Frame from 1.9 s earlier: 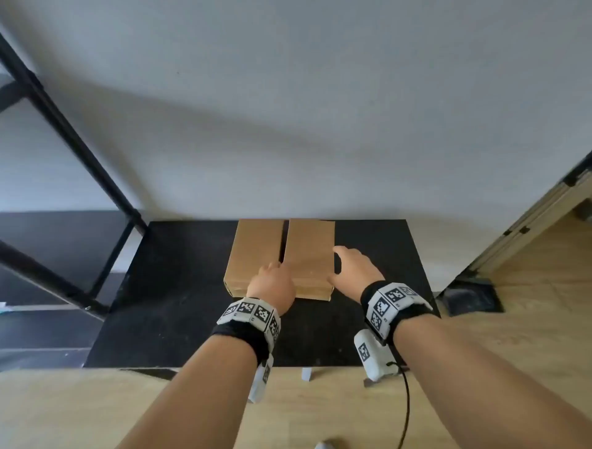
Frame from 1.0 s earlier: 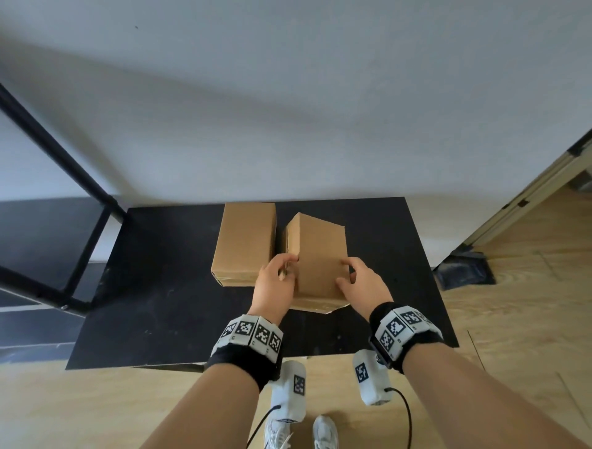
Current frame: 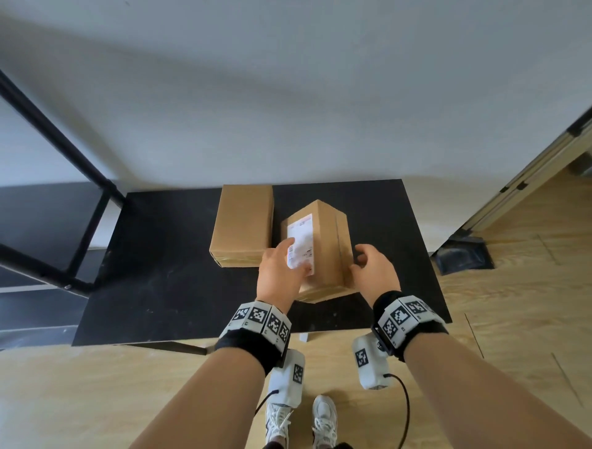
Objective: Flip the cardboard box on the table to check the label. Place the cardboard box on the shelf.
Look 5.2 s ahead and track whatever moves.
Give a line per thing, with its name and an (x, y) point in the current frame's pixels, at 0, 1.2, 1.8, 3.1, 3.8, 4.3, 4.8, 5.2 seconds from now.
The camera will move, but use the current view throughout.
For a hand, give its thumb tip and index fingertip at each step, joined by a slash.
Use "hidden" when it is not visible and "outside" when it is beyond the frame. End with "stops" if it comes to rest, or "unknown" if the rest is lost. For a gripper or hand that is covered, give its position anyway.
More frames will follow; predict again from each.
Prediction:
brown cardboard box with shipping label: (317, 251) (329, 267) (315, 262) (314, 127) (308, 113) (306, 119) (308, 124) (288, 136)
left hand: (308, 261)/(293, 237) (312, 255)/(304, 227) (301, 265)/(279, 263) (252, 178)/(245, 142) (233, 169)/(227, 110) (226, 161)/(237, 122) (233, 169)/(240, 128) (225, 183)/(223, 140)
right hand: (353, 263)/(356, 245) (353, 249)/(357, 226) (331, 264)/(335, 261) (345, 167)/(360, 125) (352, 152)/(363, 104) (356, 142)/(361, 114) (356, 143)/(365, 116) (340, 160)/(349, 123)

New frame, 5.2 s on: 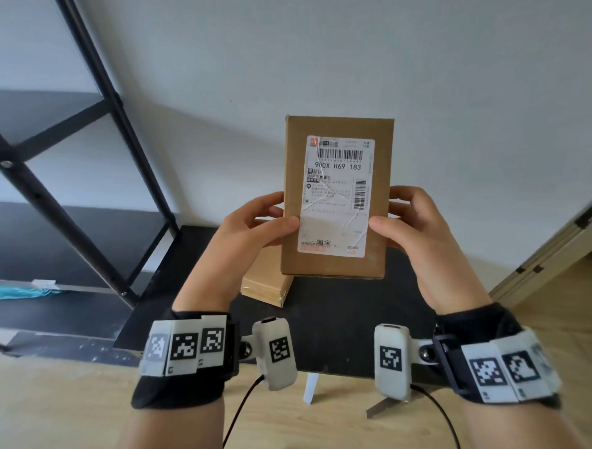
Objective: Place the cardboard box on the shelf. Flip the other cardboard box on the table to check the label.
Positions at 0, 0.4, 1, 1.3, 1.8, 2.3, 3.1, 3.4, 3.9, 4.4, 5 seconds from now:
brown cardboard box with shipping label: (337, 197) (255, 222) (32, 290) outside outside outside outside outside outside outside hidden
left hand: (297, 219)/(294, 195) (206, 245)/(209, 229) outside outside outside outside outside outside outside (126, 255)/(145, 240) (225, 274)/(228, 262)
right hand: (370, 214)/(377, 194) (269, 234)/(273, 211) outside outside outside outside outside outside outside (188, 273)/(215, 248) (267, 281)/(287, 270)

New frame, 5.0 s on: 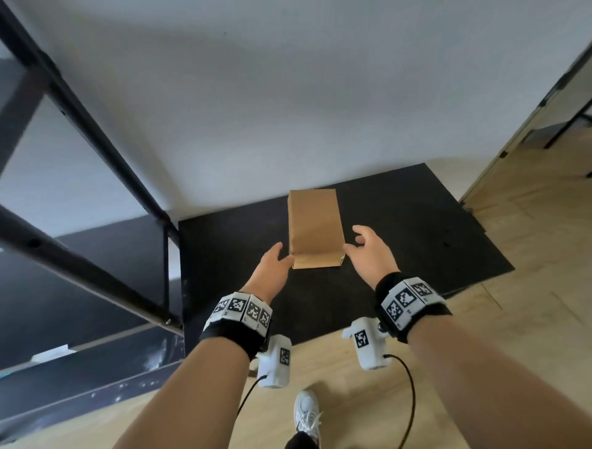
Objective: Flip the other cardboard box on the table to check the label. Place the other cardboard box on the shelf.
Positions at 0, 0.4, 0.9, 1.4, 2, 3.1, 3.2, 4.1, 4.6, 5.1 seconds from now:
brown cardboard box with shipping label: (315, 228) (314, 226) (320, 241) (342, 239) (355, 247) (340, 258) (341, 258) (357, 145) (380, 116) (395, 104)
left hand: (292, 254)/(279, 241) (295, 249)/(294, 251) (327, 249)/(293, 257) (334, 255)/(330, 251) (348, 263)/(332, 251) (339, 257)/(310, 266) (342, 258)/(318, 266) (360, 167)/(334, 160) (379, 152)/(349, 125) (389, 153)/(357, 116)
right hand: (346, 244)/(354, 226) (330, 241)/(339, 222) (353, 243)/(353, 237) (371, 246)/(368, 230) (384, 244)/(383, 239) (368, 245)/(371, 232) (366, 248)/(367, 244) (418, 142)/(397, 133) (445, 131)/(433, 109) (472, 131)/(461, 101)

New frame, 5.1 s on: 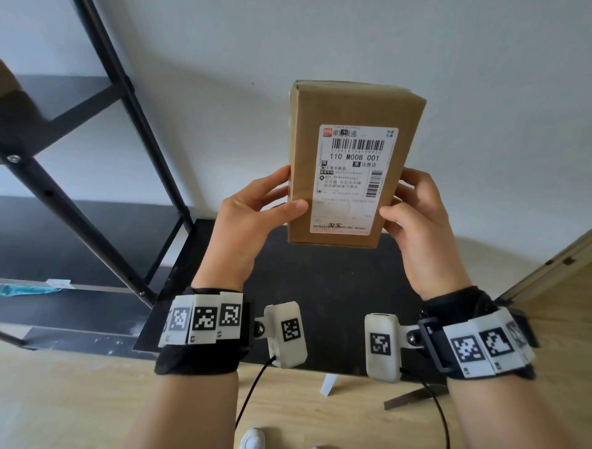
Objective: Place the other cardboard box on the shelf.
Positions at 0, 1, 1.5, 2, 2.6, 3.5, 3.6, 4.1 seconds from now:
brown cardboard box with shipping label: (350, 167) (350, 174) (354, 171) (265, 208) outside outside (9, 245) (39, 223)
left hand: (301, 203)/(292, 167) (302, 193)/(296, 179) (298, 202)/(293, 181) (225, 238)/(218, 211) outside outside outside (8, 240)/(28, 236)
right hand: (382, 205)/(383, 176) (395, 199)/(388, 181) (405, 198)/(390, 168) (301, 221)/(298, 193) outside/(8, 324) (1, 261)/(35, 251) (13, 253)/(44, 246) (41, 238)/(60, 230)

